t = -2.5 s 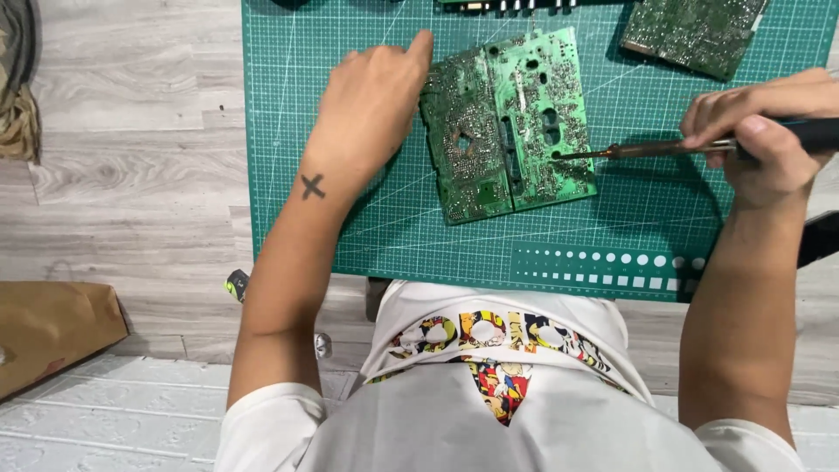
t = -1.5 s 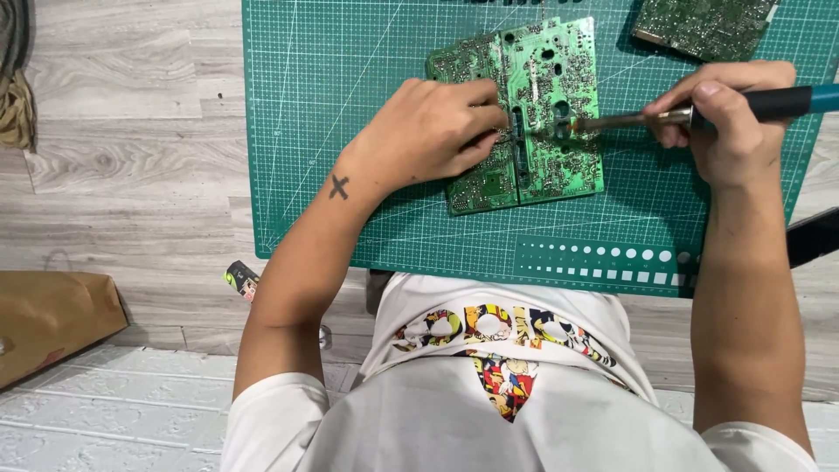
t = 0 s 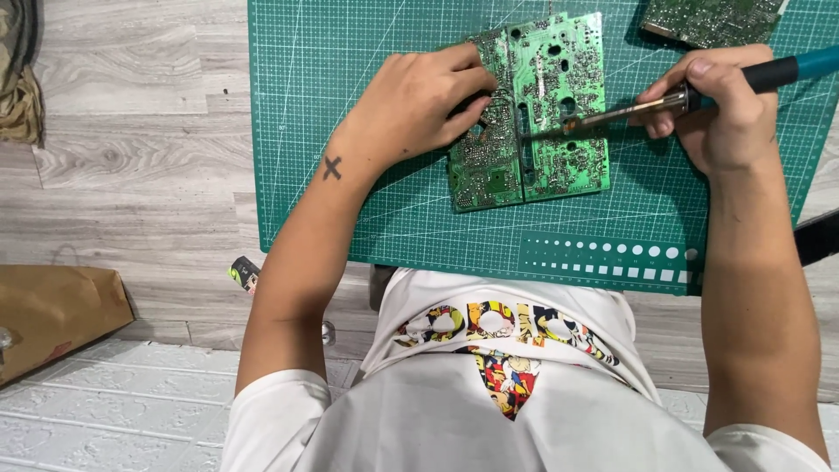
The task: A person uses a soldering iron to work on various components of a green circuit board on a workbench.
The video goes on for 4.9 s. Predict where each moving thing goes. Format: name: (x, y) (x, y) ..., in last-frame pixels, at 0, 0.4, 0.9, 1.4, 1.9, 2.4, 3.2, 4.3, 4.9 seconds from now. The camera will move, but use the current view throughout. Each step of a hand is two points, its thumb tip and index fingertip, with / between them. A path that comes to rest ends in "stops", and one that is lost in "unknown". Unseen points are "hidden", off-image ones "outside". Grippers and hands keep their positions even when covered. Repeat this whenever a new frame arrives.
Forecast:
thin metal tweezers: hidden hidden hidden hidden hidden hidden (468, 104) (474, 127) (475, 130)
left hand: (487, 97)/(483, 89) (487, 98)/(484, 90) (484, 97)/(484, 88) (487, 102)/(487, 97) (486, 105)/(480, 99) (481, 100)/(476, 98) (483, 97)/(477, 98) (491, 132)/(490, 127) (495, 132)/(492, 132)

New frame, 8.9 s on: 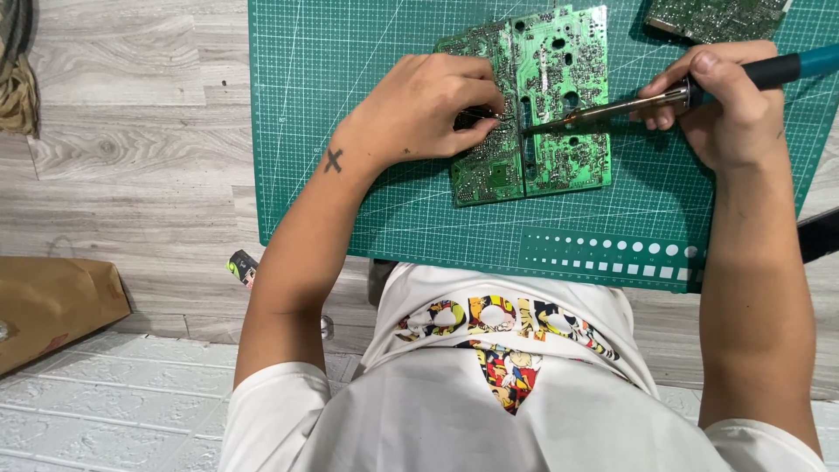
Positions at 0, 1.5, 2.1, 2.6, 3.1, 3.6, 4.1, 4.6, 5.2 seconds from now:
soldering iron with teal and black handle: (690, 92) (690, 91) (690, 87) (688, 90) (686, 94) (685, 96) (685, 95) (684, 96) (733, 42)
left hand: (491, 116)/(494, 111) (493, 119)/(490, 120) (494, 115)/(491, 112) (494, 111)/(490, 111) (496, 112)/(491, 113) (493, 111)/(488, 114) (501, 110)/(495, 112) (517, 84)/(511, 79) (501, 57)/(498, 51)
right hand: (689, 62)/(653, 85) (687, 62)/(651, 86) (688, 58)/(649, 83) (684, 62)/(649, 86) (684, 64)/(649, 88) (679, 65)/(646, 88) (675, 68)/(644, 92) (674, 65)/(644, 93) outside/(695, 29)

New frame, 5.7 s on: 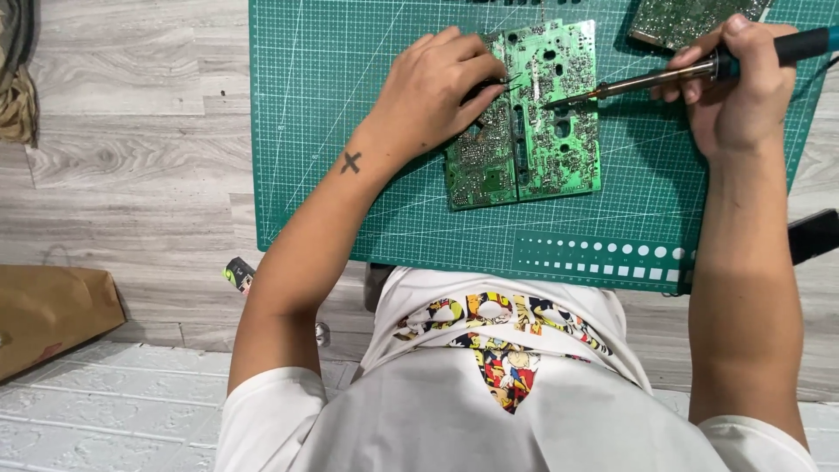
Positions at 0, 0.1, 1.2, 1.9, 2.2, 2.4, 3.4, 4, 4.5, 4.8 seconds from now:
soldering iron with teal and black handle: (716, 66) (723, 63) (726, 62) (724, 64) (721, 67) (724, 68) (683, 71) (670, 78) (699, 72) (717, 66)
thin metal tweezers: (488, 85) (489, 84) hidden (493, 91) (493, 91) (493, 91) (472, 75) (467, 75) (454, 73) (444, 72)
left hand: (502, 87)/(497, 75) (503, 89)/(497, 78) (549, 143)/(568, 129) outside/(491, 456) outside/(440, 432) (529, 228)/(546, 226) (467, 72)/(465, 69) (477, 74)/(464, 68) (456, 70)/(448, 69) (445, 71)/(439, 69)
right hand: (726, 25)/(689, 57) (732, 24)/(701, 54) (743, 19)/(715, 46) (737, 22)/(712, 48) (733, 22)/(704, 52) (735, 26)/(707, 53) (692, 39)/(649, 62) (678, 40)/(644, 71) (713, 35)/(672, 63) (741, 31)/(690, 54)

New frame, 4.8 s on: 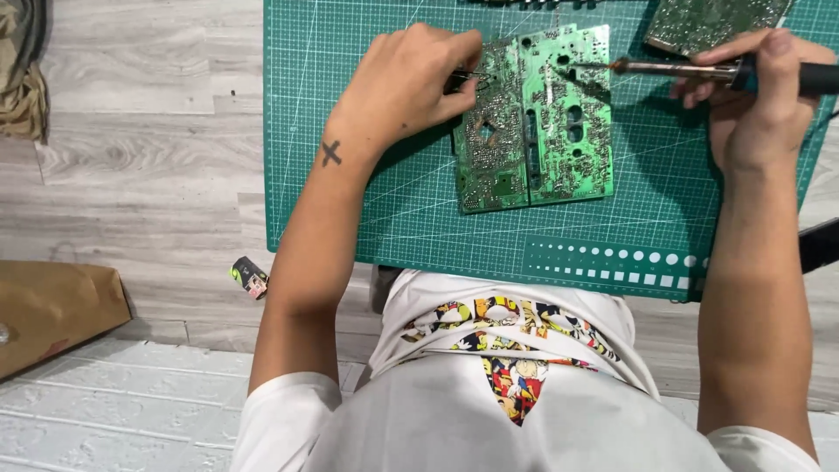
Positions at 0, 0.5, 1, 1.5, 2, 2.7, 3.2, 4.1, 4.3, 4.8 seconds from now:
soldering iron with teal and black handle: (737, 73) (708, 85) (720, 84) (715, 70) (757, 82) (735, 85) (708, 135) (707, 131) (704, 127) (691, 134)
two-tone green circuit board with slots: (531, 118) (530, 120) (526, 124) (549, 130) (552, 135) (547, 133) (494, 137) (507, 156) (504, 164) (501, 163)
left hand: (461, 75)/(456, 73) (473, 71)/(460, 73) (484, 67)/(469, 69) (484, 92)/(476, 99) (481, 103)/(468, 104) (469, 92)/(467, 97) (494, 78)/(483, 88) (527, 189)/(514, 192) (515, 197)/(507, 202) (510, 200)/(506, 204)
right hand: (763, 39)/(708, 61) (715, 50)/(672, 69) (729, 51)/(686, 70) (743, 36)/(687, 58) (809, 49)/(739, 65) (757, 44)/(700, 75) (717, 104)/(662, 132) (735, 100)/(674, 112) (729, 93)/(668, 111) (713, 103)/(656, 121)

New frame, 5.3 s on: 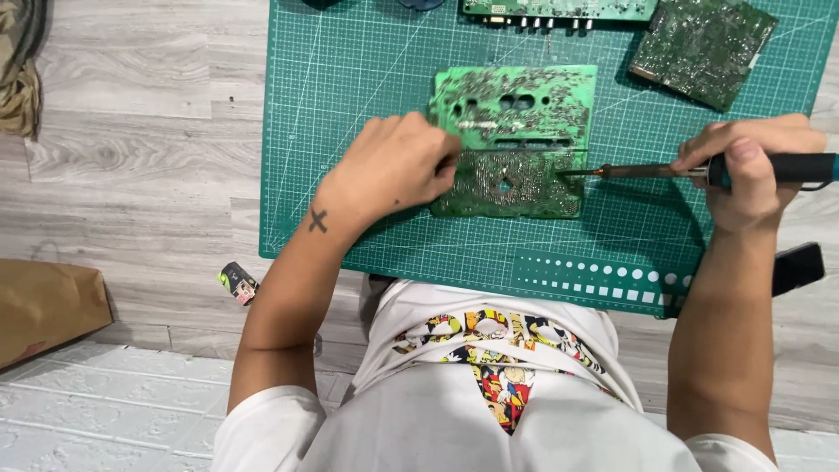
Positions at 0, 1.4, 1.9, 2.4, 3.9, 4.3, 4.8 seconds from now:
soldering iron with teal and black handle: (713, 170) (673, 185) (661, 178) (700, 162) (705, 137) stops
two-tone green circuit board with slots: (510, 142) (486, 144) (490, 146) (483, 130) (502, 123) stops
left hand: (444, 162)/(434, 165) (411, 140)/(399, 146) (410, 166)/(398, 176) (417, 159)/(400, 168) (517, 142)/(502, 142) (513, 139)/(495, 143) (514, 130)/(514, 134)
right hand: (726, 134)/(680, 158) (686, 159)/(642, 173) (662, 158)/(628, 170) (716, 134)/(668, 149) (715, 104)/(674, 123) (711, 105)/(671, 125) (707, 105)/(669, 124)

